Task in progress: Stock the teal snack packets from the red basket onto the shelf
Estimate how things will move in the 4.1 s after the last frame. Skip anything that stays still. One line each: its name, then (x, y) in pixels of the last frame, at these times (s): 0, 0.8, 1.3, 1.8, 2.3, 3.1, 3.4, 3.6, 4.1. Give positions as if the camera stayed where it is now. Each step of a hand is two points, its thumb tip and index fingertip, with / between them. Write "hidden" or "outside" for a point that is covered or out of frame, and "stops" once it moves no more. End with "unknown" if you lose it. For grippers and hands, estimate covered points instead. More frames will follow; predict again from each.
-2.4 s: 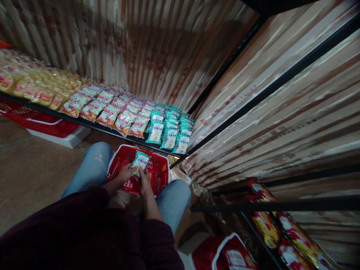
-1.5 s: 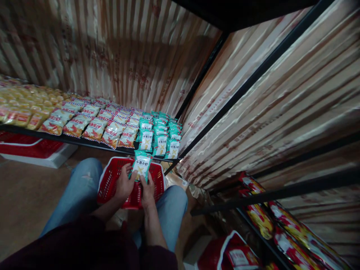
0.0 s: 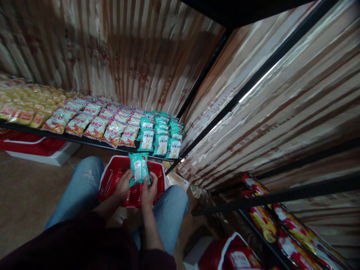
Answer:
teal snack packet: (139, 168) (137, 175) (143, 166) (141, 164) (145, 157) (149, 152) (149, 150) (149, 150) (148, 146)
left hand: (131, 170)/(134, 170) (134, 178)/(133, 175) (137, 179)/(141, 174) (138, 168)/(136, 163) (137, 158)/(139, 156) (141, 146)/(141, 141) (141, 145)/(142, 139) (140, 145)/(141, 140) (138, 142)/(140, 142)
right hand: (147, 178)/(150, 173) (144, 179)/(142, 176) (140, 177)/(143, 170) (144, 171)/(146, 162) (148, 163)/(151, 156) (152, 157)/(154, 153) (151, 155)/(154, 151) (151, 155)/(154, 151) (150, 150)/(152, 148)

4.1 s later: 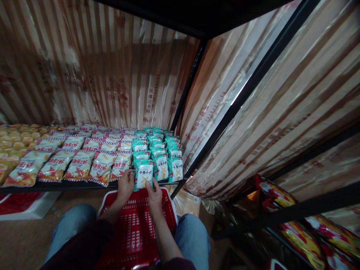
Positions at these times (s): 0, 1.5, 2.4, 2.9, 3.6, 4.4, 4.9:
teal snack packet: (144, 175) (144, 172) (145, 172) (147, 168) (148, 169) (145, 168) (146, 167)
left hand: (132, 173)/(134, 171) (145, 181)/(141, 169) (145, 178)/(142, 168) (149, 175)/(144, 164) stops
right hand: (148, 181)/(150, 175) (160, 174)/(171, 164) (170, 173)/(179, 167) (173, 168)/(181, 162) (170, 170)/(176, 162) (170, 170)/(176, 161) (173, 168)/(178, 161)

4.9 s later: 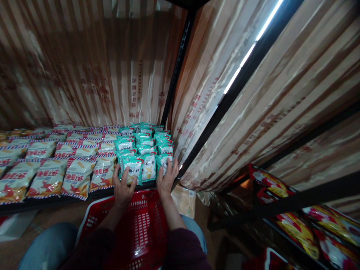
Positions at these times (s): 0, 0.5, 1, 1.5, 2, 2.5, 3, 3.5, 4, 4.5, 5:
right hand: (164, 168)/(169, 159) (164, 169)/(174, 160) (162, 167)/(169, 159) (161, 168)/(170, 159) (159, 167)/(170, 159) (154, 168)/(170, 159) (154, 168)/(169, 159) (154, 168)/(169, 159) (156, 168)/(168, 159) (152, 171)/(164, 160) (152, 172)/(164, 161)

